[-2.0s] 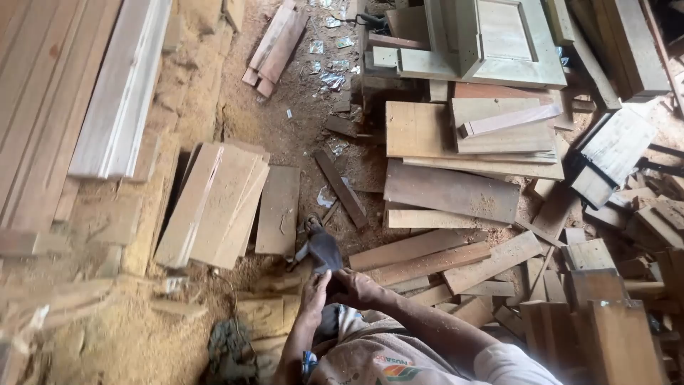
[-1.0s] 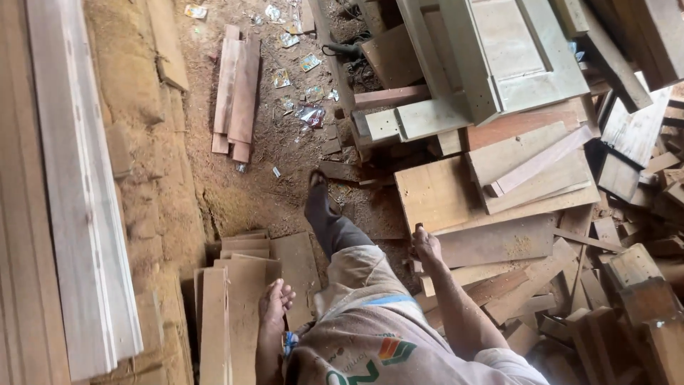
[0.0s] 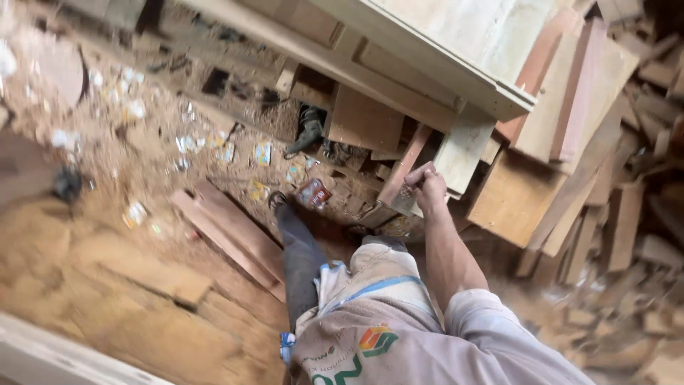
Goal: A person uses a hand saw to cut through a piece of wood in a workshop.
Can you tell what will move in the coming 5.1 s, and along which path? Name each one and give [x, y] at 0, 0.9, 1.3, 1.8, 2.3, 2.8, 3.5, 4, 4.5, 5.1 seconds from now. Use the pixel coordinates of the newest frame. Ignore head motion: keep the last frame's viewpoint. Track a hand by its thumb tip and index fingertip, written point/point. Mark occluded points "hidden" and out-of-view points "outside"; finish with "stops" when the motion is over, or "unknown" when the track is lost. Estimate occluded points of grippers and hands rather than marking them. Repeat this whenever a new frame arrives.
small reddish-brown folded sandpaper: [419, 173] [426, 131] [418, 124] [382, 118] [418, 143] [415, 130] [390, 115] [342, 92] [294, 68] [245, 46]
left hand: [286, 340]/[292, 341] [208, 193]/[204, 195] [193, 169]/[192, 172] [150, 150]/[148, 157] [163, 145]/[163, 149] [156, 156]/[154, 164] [171, 144]/[171, 149] [127, 129]/[132, 134] [46, 116]/[54, 120] [2, 82]/[12, 93]
right hand: [429, 170]/[431, 170] [434, 136]/[438, 138] [427, 129]/[430, 128] [392, 123]/[396, 126] [429, 141]/[435, 144] [428, 128]/[427, 135] [399, 116]/[397, 121] [351, 92]/[352, 95] [301, 69]/[302, 72] [247, 41]/[258, 49]

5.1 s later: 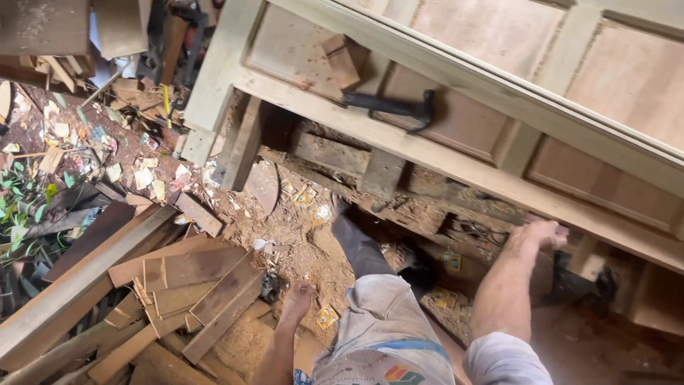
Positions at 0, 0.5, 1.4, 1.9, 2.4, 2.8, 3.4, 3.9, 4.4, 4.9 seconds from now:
small reddish-brown folded sandpaper: [543, 222] [485, 197] [392, 159] [272, 109] [233, 89] [226, 105] [226, 109] [223, 126] [228, 141] [227, 145]
left hand: [312, 285]/[313, 288] [246, 230]/[247, 231] [211, 213]/[211, 215] [171, 202]/[172, 203] [153, 203]/[157, 207] [166, 197]/[169, 202] [169, 199]/[171, 201] [171, 199]/[172, 201] [173, 159]/[173, 154] [222, 90]/[211, 81]
right hand: [556, 223]/[562, 226] [501, 193]/[513, 211] [399, 156]/[410, 163] [276, 103]/[288, 110] [230, 93]/[228, 91] [220, 106]/[222, 106] [218, 113]/[220, 111] [213, 131]/[215, 131] [226, 140]/[229, 138] [226, 145]/[229, 140]

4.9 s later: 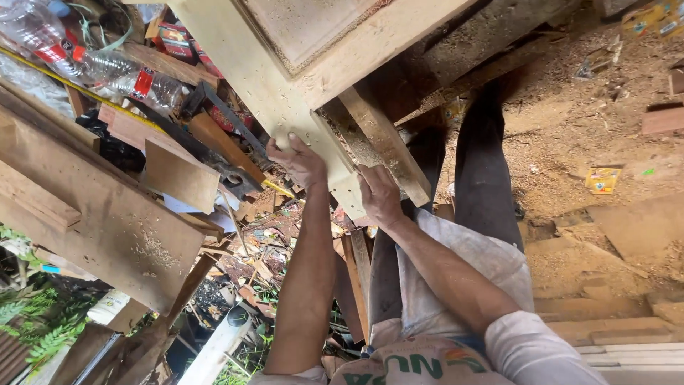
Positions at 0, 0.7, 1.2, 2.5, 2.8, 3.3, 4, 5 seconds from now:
small reddish-brown folded sandpaper: [360, 173] [320, 113] [335, 126] [354, 161] [396, 127] [484, 167] [554, 150] [558, 147]
left hand: [292, 134]/[272, 138] [290, 131]/[273, 137] [293, 134]/[273, 140] [287, 130]/[274, 135] [347, 124]/[318, 101] [296, 133]/[249, 118] [346, 144]/[303, 147] unknown
right hand: [360, 175]/[355, 167] [327, 123]/[321, 115] [340, 133]/[334, 124] [360, 170]/[356, 172] [393, 135]/[391, 127] [477, 180]/[483, 163] [551, 149]/[547, 158] [547, 148]/[558, 145]

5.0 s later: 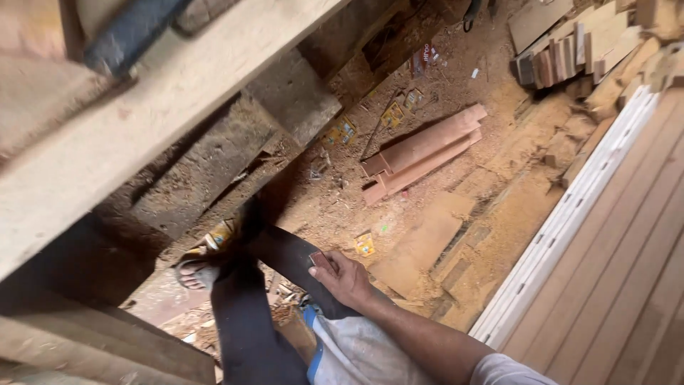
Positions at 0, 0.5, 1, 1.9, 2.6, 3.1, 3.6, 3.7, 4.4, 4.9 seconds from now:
small reddish-brown folded sandpaper: [322, 263] [312, 270] [325, 283] [501, 207] [597, 44] outside outside outside outside outside
right hand: [314, 268]/[321, 260] [306, 277]/[310, 271] [321, 293]/[325, 285] [502, 212]/[499, 213] [603, 43]/[596, 45] outside outside outside outside outside

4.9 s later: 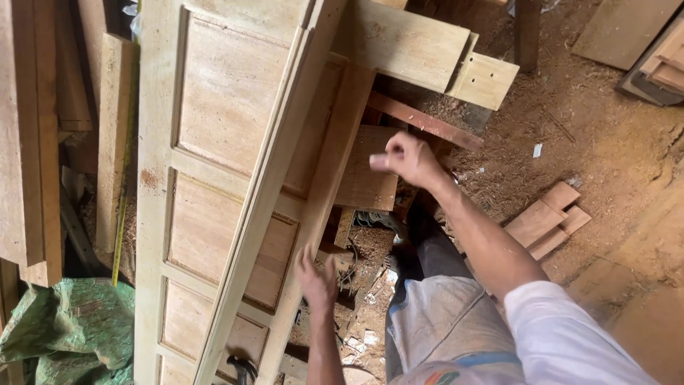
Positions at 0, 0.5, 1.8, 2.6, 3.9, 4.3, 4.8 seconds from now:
small reddish-brown folded sandpaper: [381, 161] [384, 174] [387, 108] [386, 106] [395, 85] [398, 85] [402, 88]
left hand: [334, 255]/[310, 244] [381, 188]/[391, 183] [342, 150]/[313, 141] stops
right hand: [383, 162]/[385, 156] [394, 169]/[385, 160] [392, 103]/[395, 104] [391, 102]/[393, 102] [387, 81]/[393, 84] [392, 84]/[389, 89] [410, 92]/[405, 96]

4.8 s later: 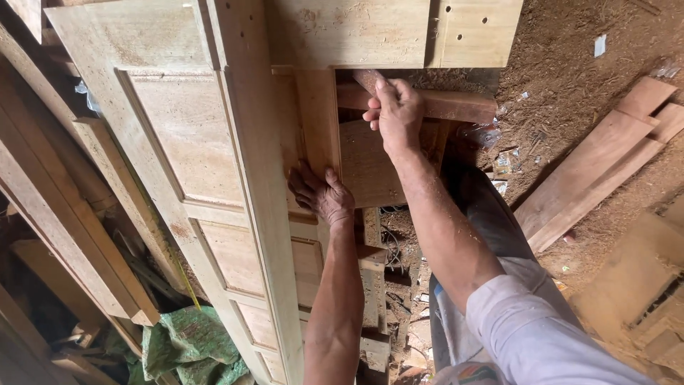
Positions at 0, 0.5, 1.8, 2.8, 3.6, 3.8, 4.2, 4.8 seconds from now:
small reddish-brown folded sandpaper: [369, 80] [433, 79] [417, 319] [371, 315] [373, 361] [373, 382] outside outside
left hand: [332, 169]/[301, 162] [332, 168]/[300, 161] [405, 327]/[404, 313] outside outside outside outside outside
right hand: [379, 83]/[377, 86] [445, 83]/[440, 90] [428, 327]/[418, 305] [366, 316]/[368, 309] [366, 360]/[368, 359] [365, 379]/[366, 378] outside outside

